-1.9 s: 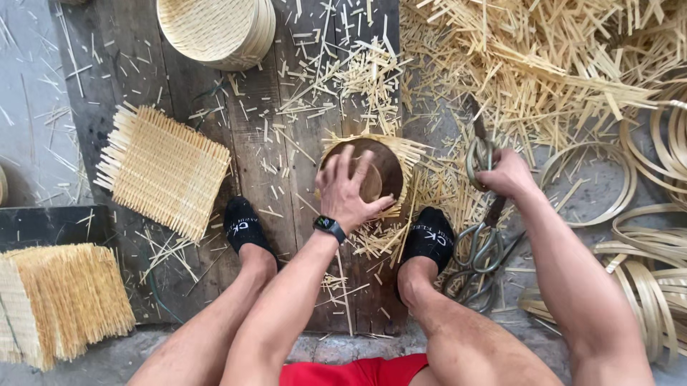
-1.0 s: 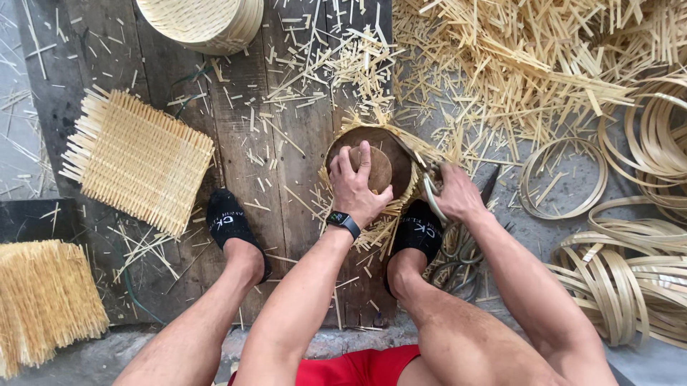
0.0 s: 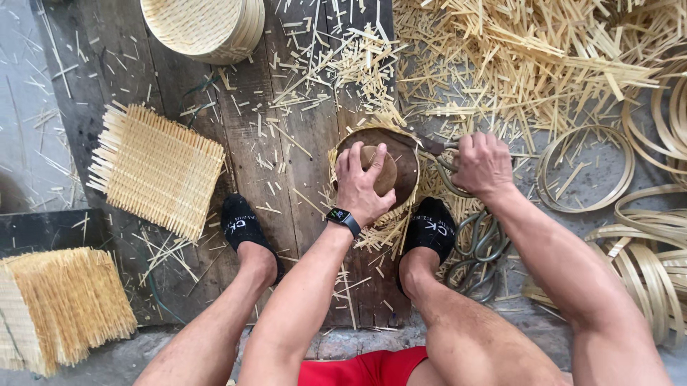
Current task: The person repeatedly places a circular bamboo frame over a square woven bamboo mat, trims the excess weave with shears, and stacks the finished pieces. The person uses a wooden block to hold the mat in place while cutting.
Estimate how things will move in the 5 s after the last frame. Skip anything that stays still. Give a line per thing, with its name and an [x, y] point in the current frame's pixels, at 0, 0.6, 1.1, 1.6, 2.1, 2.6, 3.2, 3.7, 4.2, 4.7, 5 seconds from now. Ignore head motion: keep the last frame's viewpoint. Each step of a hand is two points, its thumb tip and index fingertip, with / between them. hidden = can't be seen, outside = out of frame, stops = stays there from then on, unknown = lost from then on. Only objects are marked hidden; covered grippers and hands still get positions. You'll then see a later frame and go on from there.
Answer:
large metal shears: [442, 150] [444, 149] [442, 147] [440, 147] [447, 149] [451, 151] [434, 147] [425, 147] [436, 148] [452, 144] [493, 127]
round wooden block with knob: [377, 168] [378, 167] [378, 167] [382, 169] [381, 170] [375, 168] [374, 172] [373, 176] [374, 177] [375, 177] [375, 182]
round woven bamboo tray: [377, 168] [376, 168] [376, 169] [380, 171] [376, 172] [372, 169] [373, 171] [370, 176] [371, 178] stops
left hand: [391, 191]/[385, 144] [400, 183]/[361, 138] [393, 193]/[380, 138] [401, 192]/[375, 139] [388, 206]/[397, 149] [405, 186]/[346, 140] [396, 197]/[380, 144] [383, 211]/[395, 163] [385, 210]/[393, 164] [391, 212]/[394, 164] [370, 133]/[362, 134]
right hand: [461, 154]/[472, 146] [451, 161]/[471, 143] [448, 165]/[475, 140] [465, 155]/[473, 143] [465, 151]/[474, 144] [466, 160]/[476, 139] [448, 153]/[460, 132] [453, 147]/[457, 135] [443, 151]/[463, 142] [455, 168]/[484, 141] [473, 154]/[488, 124]

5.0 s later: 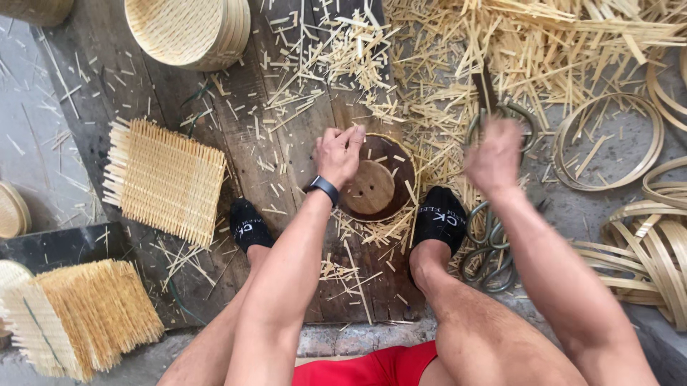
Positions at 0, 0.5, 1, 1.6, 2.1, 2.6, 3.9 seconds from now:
round wooden block with knob: [372, 180] [374, 180] [374, 180] [370, 163] [366, 170] [377, 164] [408, 172]
round woven bamboo tray: [372, 178] [380, 181] [372, 174] [373, 161] [363, 167] [367, 164] outside
left hand: [365, 130]/[358, 131] [386, 138]/[378, 137] [332, 161]/[327, 161] [348, 189]/[354, 188] [337, 184]/[334, 172] [331, 182]/[339, 168] [199, 35]/[203, 21]
right hand: [473, 142]/[486, 110] [415, 170]/[418, 169] [420, 168]/[433, 153] [410, 178]/[410, 179] [381, 192]/[411, 134] [366, 182]/[402, 138] [433, 179]/[426, 177]

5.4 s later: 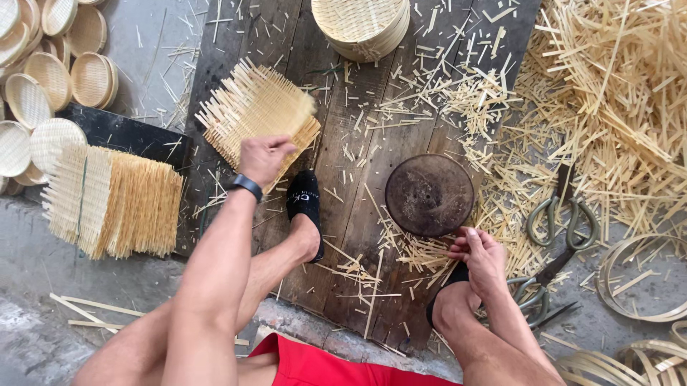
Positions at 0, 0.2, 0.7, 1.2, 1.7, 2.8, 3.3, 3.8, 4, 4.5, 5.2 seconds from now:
square woven bamboo mat: [263, 116] [266, 124] [258, 126] [428, 193] [421, 201] [434, 199] stops
thin bamboo ring: [646, 278] [646, 278] [646, 278] [646, 278] [646, 278] [554, 213] [490, 158] [455, 211] [453, 213] [427, 193] [424, 191]
left hand: [292, 148]/[288, 138] [305, 178]/[286, 138] [260, 146]/[258, 121] [406, 252]/[430, 233] [377, 198]/[375, 193] [474, 175]/[504, 180] [402, 148]/[410, 173] [416, 159]/[406, 180] [410, 162]/[404, 180] [388, 177]/[389, 167] [386, 179]/[382, 170]
right hand: [472, 229]/[461, 231] [471, 230]/[459, 232] [474, 231]/[463, 231] [470, 216]/[474, 212] [463, 227]/[469, 223] outside/[676, 290] [651, 185]/[582, 190] [530, 178]/[551, 219] [529, 179]/[531, 215] [474, 204]/[483, 197] [472, 204]/[476, 198]

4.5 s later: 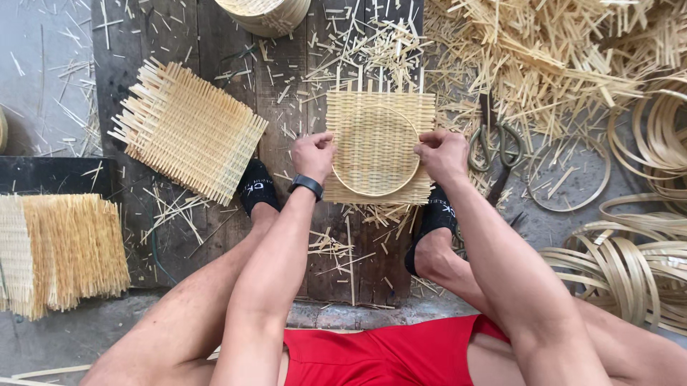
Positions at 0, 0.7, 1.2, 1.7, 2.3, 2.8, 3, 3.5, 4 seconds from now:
large metal shears: [491, 129] [491, 129] [491, 129] [491, 129] [491, 129] [491, 129] [491, 129] [485, 133] [488, 175]
square woven bamboo mat: [379, 147] [379, 147] [379, 147] [385, 136] [379, 152] [378, 161] [374, 154] [377, 149] [381, 145]
thin bamboo ring: [375, 151] [371, 150] [379, 150] [387, 152] [382, 164] [377, 167] [373, 155] hidden hidden
left hand: [334, 143]/[332, 134] [332, 147]/[326, 140] [336, 148]/[335, 146] [370, 113]/[368, 103] [375, 116]/[373, 118] [375, 116]/[370, 121] [382, 134]/[373, 113] [383, 198]/[396, 186] [395, 168]/[396, 125]
right hand: [417, 146]/[422, 137] [415, 147]/[417, 141] [417, 145]/[423, 140] [352, 200]/[357, 145] [376, 136]/[379, 114] [398, 100]/[393, 104] [482, 95]/[485, 110] [477, 164]/[494, 151] [480, 186]/[484, 186]

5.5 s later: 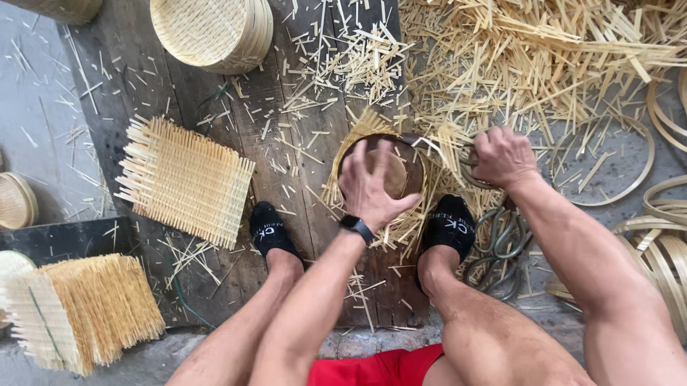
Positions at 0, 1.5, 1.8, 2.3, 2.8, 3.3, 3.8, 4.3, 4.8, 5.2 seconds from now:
large metal shears: [456, 152] [447, 149] [439, 144] [444, 147] [426, 148] [441, 148] [448, 149] [481, 120] [512, 191] [541, 73]
round wooden block with knob: [381, 173] [385, 180] [382, 182] [378, 180] [376, 179] [376, 182] [377, 182] [377, 184] stops
square woven bamboo mat: [381, 172] [386, 176] [383, 180] [378, 179] [376, 178] [376, 182] [377, 182] [376, 184] stops
left hand: [410, 196]/[387, 144] [401, 207]/[393, 156] [389, 216]/[396, 165] [400, 207]/[391, 159] [395, 202]/[384, 157] [385, 213]/[397, 170] [393, 211]/[393, 162] [381, 217]/[400, 174] [384, 217]/[402, 175] [357, 152]/[345, 141]
right hand: [472, 149]/[484, 145] [458, 140]/[474, 141] [449, 151]/[470, 136] [455, 162]/[476, 139] [448, 150]/[462, 134] [451, 147]/[469, 139] [462, 156]/[479, 140] [482, 142]/[508, 146] [523, 210]/[527, 201] [540, 88]/[555, 96]

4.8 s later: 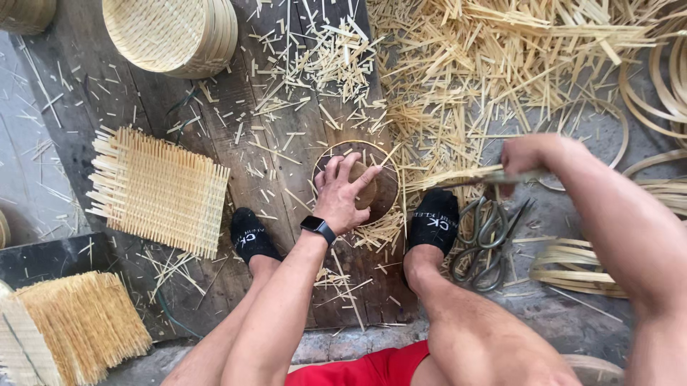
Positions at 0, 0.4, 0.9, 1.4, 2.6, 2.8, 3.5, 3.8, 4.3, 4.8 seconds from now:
large metal shears: [492, 178] [513, 58] [475, 95] stops
round wooden block with knob: [356, 183] [354, 183] [369, 186] [369, 186] [375, 159] [379, 171] [437, 171] [433, 176] [445, 182] [398, 166]
square woven bamboo mat: [356, 183] [356, 183] [371, 188] [370, 183] [365, 149] [371, 159] [342, 175] [329, 134] outside outside
thin bamboo ring: [356, 183] [356, 183] [371, 188] [370, 183] [368, 151] [373, 161] [342, 175] [329, 134] outside outside
left hand: [366, 213]/[381, 169] [334, 149]/[322, 138] [368, 143]/[360, 141] [324, 168]/[322, 180] [344, 196]/[335, 174] [348, 175]/[350, 156] [302, 210]/[309, 189] [302, 174]/[316, 166] [193, 43]/[198, 40] [209, 64]/[174, 32]
right hand: [503, 196]/[507, 187] [514, 73]/[529, 80] [403, 166]/[406, 168] [454, 124]/[444, 126] [389, 177]/[402, 151] [374, 184]/[394, 156] [464, 183]/[444, 161] [462, 187]/[442, 165] [474, 193]/[456, 174] [429, 161]/[410, 157]

